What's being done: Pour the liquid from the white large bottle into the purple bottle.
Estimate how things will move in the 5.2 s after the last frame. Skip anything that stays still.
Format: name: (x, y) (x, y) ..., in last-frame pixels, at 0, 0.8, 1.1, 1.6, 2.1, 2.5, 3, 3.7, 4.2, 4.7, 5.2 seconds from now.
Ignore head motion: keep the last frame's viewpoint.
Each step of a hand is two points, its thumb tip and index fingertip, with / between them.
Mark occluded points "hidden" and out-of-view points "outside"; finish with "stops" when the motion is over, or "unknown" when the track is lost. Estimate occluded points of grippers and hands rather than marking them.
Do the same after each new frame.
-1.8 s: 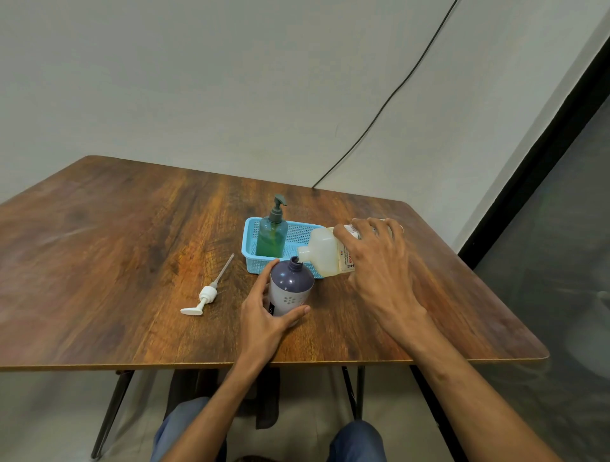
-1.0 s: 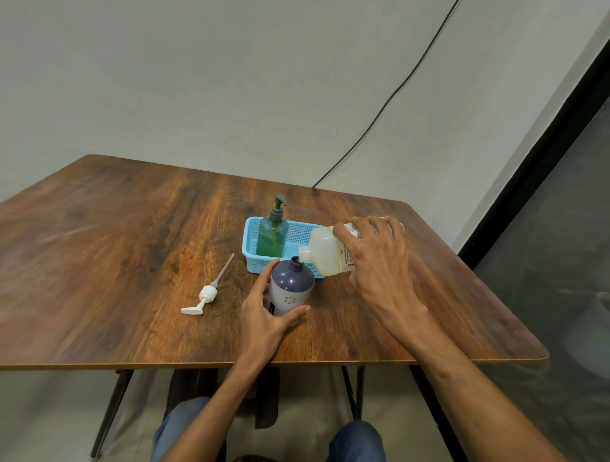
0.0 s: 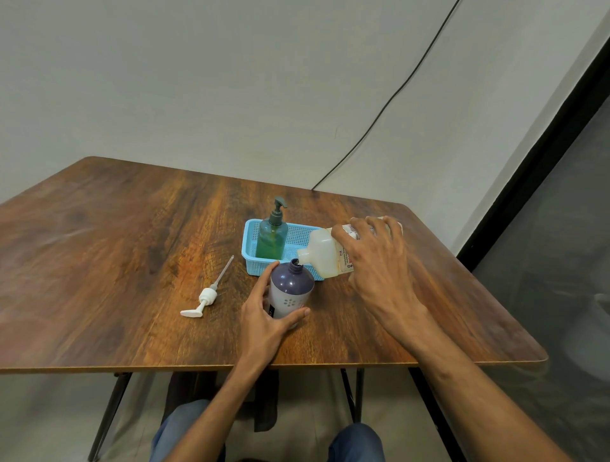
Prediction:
large white bottle: (341, 250) (341, 249) (341, 248) (340, 246) (340, 246) (340, 244) (339, 244) (340, 243) (340, 243) (342, 252) (356, 273)
right hand: (356, 267)/(342, 233) (352, 264)/(339, 229) (352, 262)/(339, 229) (351, 259)/(338, 229) (350, 257)/(336, 228) (350, 257)/(336, 229) (349, 255)/(334, 227) (349, 259)/(334, 228) (349, 255)/(335, 227) (351, 275)/(343, 233) (336, 291)/(364, 263)

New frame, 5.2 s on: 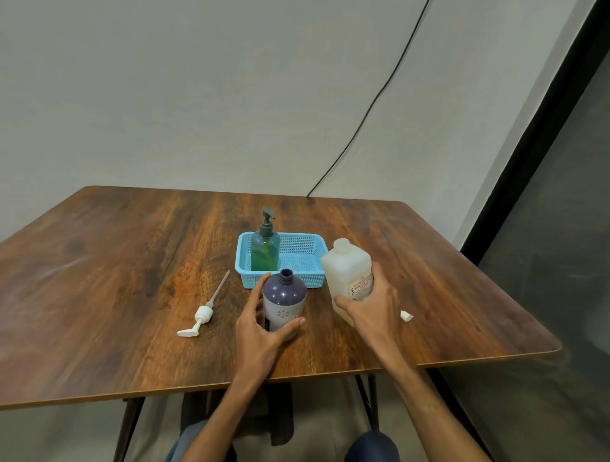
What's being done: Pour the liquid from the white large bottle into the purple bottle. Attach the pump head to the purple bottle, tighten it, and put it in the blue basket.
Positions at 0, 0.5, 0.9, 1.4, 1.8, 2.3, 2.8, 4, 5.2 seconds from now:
large white bottle: (349, 278) (361, 286) stops
white pump head: (203, 313) (203, 313) (203, 313) (203, 313) (204, 314) (190, 279) (231, 255) (281, 253) (288, 269)
left hand: (304, 321)/(267, 277) (304, 322)/(268, 278) (305, 322)/(268, 279) (238, 324)/(207, 290) (218, 320)/(203, 302) (199, 283)/(186, 274) (237, 259)/(231, 244) (297, 255)/(278, 259) (293, 277)/(283, 267)
right hand: (331, 298)/(357, 266) (339, 296)/(376, 271) (345, 315)/(386, 298) (262, 326)/(299, 286) (258, 321)/(296, 284) (260, 322)/(296, 284) stops

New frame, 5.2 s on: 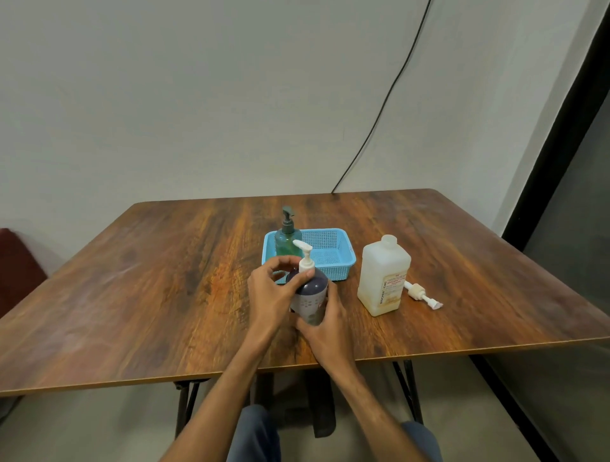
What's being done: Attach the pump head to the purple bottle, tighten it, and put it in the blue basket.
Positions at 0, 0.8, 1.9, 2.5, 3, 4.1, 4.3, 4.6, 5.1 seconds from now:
purple bottle: (309, 295) (308, 294) (309, 296) (308, 287) (331, 232) (330, 243) stops
white pump head: (306, 262) (306, 262) (307, 263) (308, 254) (332, 199) (329, 219) stops
left hand: (311, 270)/(301, 261) (307, 266)/(301, 254) (311, 270)/(304, 253) (326, 294)/(299, 261) (345, 236)/(324, 210) (338, 256)/(323, 229) (338, 258)/(324, 230) (322, 257)/(310, 235) (272, 249)/(257, 242)
right hand: (288, 314)/(319, 274) (290, 313)/(319, 274) (290, 311)/(319, 274) (307, 328)/(323, 297) (308, 326)/(323, 296) (305, 326)/(320, 297) (305, 324)/(320, 297) (305, 326)/(317, 300) (324, 263)/(348, 242)

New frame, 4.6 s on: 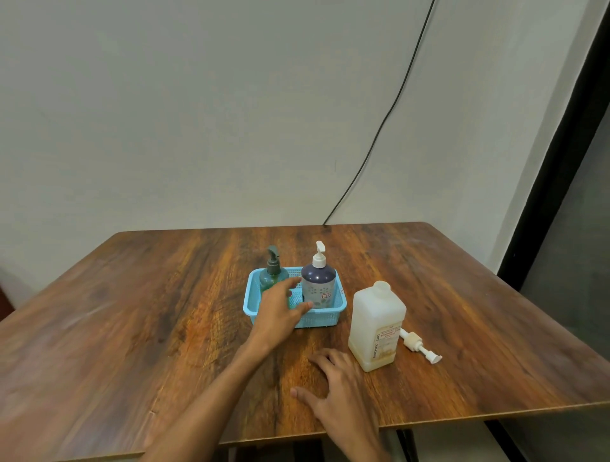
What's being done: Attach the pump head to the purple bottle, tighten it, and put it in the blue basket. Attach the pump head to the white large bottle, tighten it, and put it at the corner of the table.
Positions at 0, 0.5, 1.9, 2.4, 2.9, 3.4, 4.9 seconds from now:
large white bottle: (376, 327) (376, 327) (376, 327) (376, 327) (376, 327) (376, 327) (367, 319)
purple bottle: (318, 286) (318, 286) (295, 254) (286, 248) stops
white pump head: (319, 258) (319, 258) (296, 230) (285, 226) stops
pump head with cream collar: (414, 341) (414, 341) (414, 341) (414, 341) (414, 341) (414, 341) (431, 313)
blue plastic basket: (295, 297) (295, 297) (274, 266) (267, 259) stops
green pump bottle: (273, 276) (273, 276) (257, 252) (249, 247) stops
left hand: (310, 301)/(298, 276) (256, 292)/(240, 283) (238, 266)/(236, 261) (229, 258)/(229, 254) (233, 269)/(224, 260) (302, 341)/(294, 317) (376, 341)/(346, 301)
right hand: (288, 386)/(304, 351) (312, 309)/(339, 285) (295, 263)/(312, 256) (282, 259)/(300, 251) (288, 285)/(303, 264) (309, 367)/(312, 341) (423, 319)/(434, 310)

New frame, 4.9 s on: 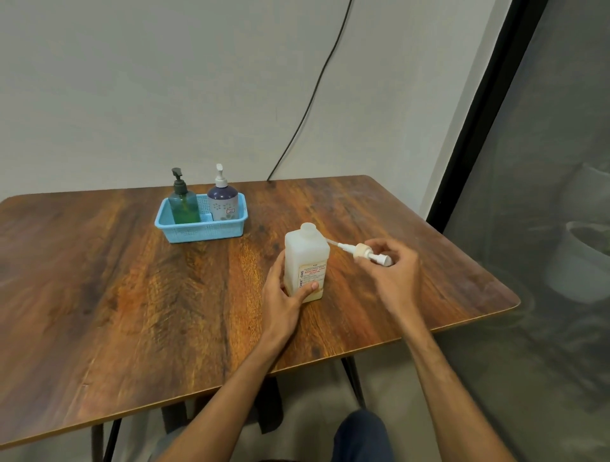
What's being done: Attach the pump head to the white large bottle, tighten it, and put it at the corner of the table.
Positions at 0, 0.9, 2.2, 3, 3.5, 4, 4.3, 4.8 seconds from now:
pump head with cream collar: (362, 251) (355, 184) (297, 214) stops
left hand: (315, 283)/(286, 250) (304, 275)/(278, 243) stops
right hand: (355, 258)/(364, 249) (356, 187)/(358, 174) (296, 225)/(300, 214) (293, 229)/(302, 203) (291, 228)/(294, 213) (284, 231)/(300, 216) (287, 229)/(296, 214) (283, 229)/(301, 217)

